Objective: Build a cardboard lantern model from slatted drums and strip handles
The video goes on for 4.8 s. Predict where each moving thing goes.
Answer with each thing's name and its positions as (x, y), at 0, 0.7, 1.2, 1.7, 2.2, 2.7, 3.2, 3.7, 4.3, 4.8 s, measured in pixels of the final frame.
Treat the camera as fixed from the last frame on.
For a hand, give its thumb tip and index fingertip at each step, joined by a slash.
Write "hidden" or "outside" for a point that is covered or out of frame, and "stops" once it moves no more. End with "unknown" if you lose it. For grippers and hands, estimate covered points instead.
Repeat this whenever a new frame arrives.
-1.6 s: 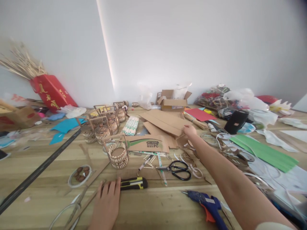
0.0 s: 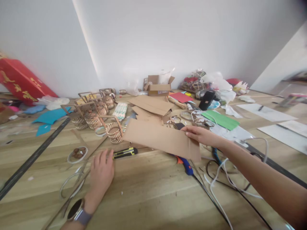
wide rectangular cardboard piece with printed side: (161, 139) (134, 147) (138, 184) (138, 186) (139, 183) (137, 184) (137, 180) (140, 179) stops
blue hot glue gun: (186, 165) (186, 165) (186, 165) (182, 157) (181, 154) stops
left hand: (109, 160)/(111, 151) (137, 204)/(140, 195) (111, 174)/(103, 190) (116, 171)/(107, 184) (114, 174)/(112, 175) (112, 170)/(111, 173) (111, 170)/(111, 174) (109, 171)/(111, 174) (131, 210)/(135, 179) (133, 209)/(139, 178)
right hand: (184, 135)/(180, 134) (168, 163)/(164, 167) (167, 199)/(166, 206) (187, 171)/(186, 161) (186, 167)/(186, 159) (173, 177)/(170, 173) (173, 174)/(168, 165) (174, 175)/(169, 164) (171, 175)/(169, 171) unknown

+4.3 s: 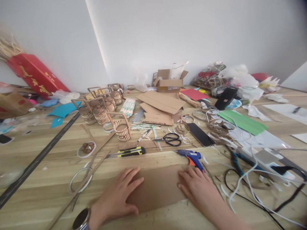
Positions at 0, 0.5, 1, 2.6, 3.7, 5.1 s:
narrow cardboard strip: (138, 145) (138, 145) (138, 145) (138, 145) hidden (154, 194)
yellow and black utility knife: (129, 153) (129, 153) (129, 153) (177, 169) (180, 177) (187, 174)
left hand: (137, 213)/(142, 180) (139, 212)/(146, 180) (143, 206)/(148, 178) (143, 198)/(146, 177) unknown

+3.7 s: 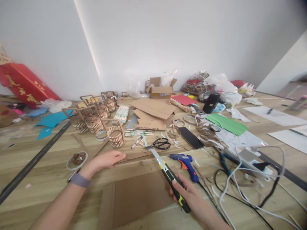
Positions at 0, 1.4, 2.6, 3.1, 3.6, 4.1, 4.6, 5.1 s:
wide rectangular cardboard piece with printed side: (140, 198) (140, 198) (140, 198) (140, 198) (140, 198) (140, 198) (144, 188) (140, 185)
narrow cardboard strip: hidden (148, 202) (144, 205) (144, 205) (144, 205) (148, 211) (147, 204) (143, 198)
yellow and black utility knife: (172, 181) (179, 178) (151, 157) (154, 159) stops
small thin wooden stick: hidden (152, 181) (152, 181) (153, 190) (160, 154) hidden hidden hidden
right hand: (171, 179)/(169, 184) (176, 180)/(178, 183) (155, 159)/(153, 156) (162, 189)/(154, 182) (163, 163)/(157, 158) (175, 207)/(166, 188) (173, 199)/(164, 183) (177, 186)/(168, 183)

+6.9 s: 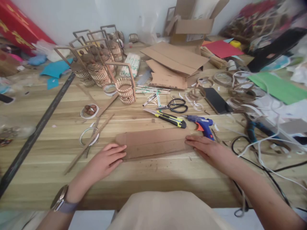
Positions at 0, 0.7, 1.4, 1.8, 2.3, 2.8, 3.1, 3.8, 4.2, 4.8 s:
left hand: (120, 158)/(127, 156) (120, 156)/(126, 155) (120, 156)/(126, 155) (119, 157)/(127, 155) (116, 158)/(125, 155) (116, 158)/(125, 155) (115, 157)/(126, 156) (127, 147)/(135, 153) (146, 149)/(156, 154) (137, 151)/(152, 156)
right hand: (196, 146)/(184, 144) (196, 147)/(184, 144) (199, 146)/(184, 144) (200, 146)/(183, 144) (196, 146)/(183, 143) (196, 145)/(184, 142) (197, 145)/(184, 142) (198, 146)/(183, 143) (198, 146)/(183, 143) (180, 124)/(178, 125)

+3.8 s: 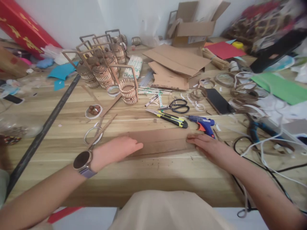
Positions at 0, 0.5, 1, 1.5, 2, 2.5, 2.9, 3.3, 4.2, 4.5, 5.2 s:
black pen with clear barrel: (162, 89) (162, 89) (162, 89) (162, 89) (153, 89) (226, 153) (203, 152) (201, 151) (202, 169) (190, 164) (196, 157)
left hand: (130, 145)/(137, 152) (148, 148)/(158, 153) (140, 150)/(155, 155) (141, 150)/(154, 155) (132, 148)/(153, 155) (134, 150)/(157, 151) (132, 150)/(157, 151) (131, 150)/(156, 151) (136, 147)/(157, 151) stops
right hand: (200, 146)/(185, 143) (200, 146)/(184, 143) (182, 124)/(180, 125) (169, 102)/(167, 103) (152, 92)/(152, 92) (222, 149)/(213, 143) (201, 148)/(192, 149) (198, 147)/(191, 149) (184, 165)/(177, 161) (170, 157)/(168, 158) (177, 153)/(176, 154)

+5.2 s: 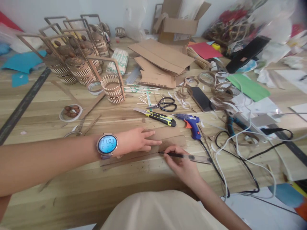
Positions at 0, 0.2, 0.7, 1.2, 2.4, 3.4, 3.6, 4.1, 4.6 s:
black pen with clear barrel: (185, 157) (211, 151) (196, 162) (179, 157) (147, 166) (206, 164) (181, 161) (180, 161) (152, 183)
left hand: (124, 151)/(147, 151) (122, 150)/(146, 153) (120, 151)/(146, 152) (122, 151)/(146, 155) (123, 146)/(146, 150) (122, 147)/(145, 158) (120, 148)/(143, 157) (116, 156)/(117, 158) (115, 157)/(117, 158)
right hand: (167, 153)/(165, 155) (188, 147)/(188, 149) (173, 155)/(172, 157) (162, 154)/(160, 156) (135, 165)/(129, 165) (186, 148)/(180, 143) (174, 152)/(164, 146) (176, 153)/(165, 146) (135, 173)/(125, 169)

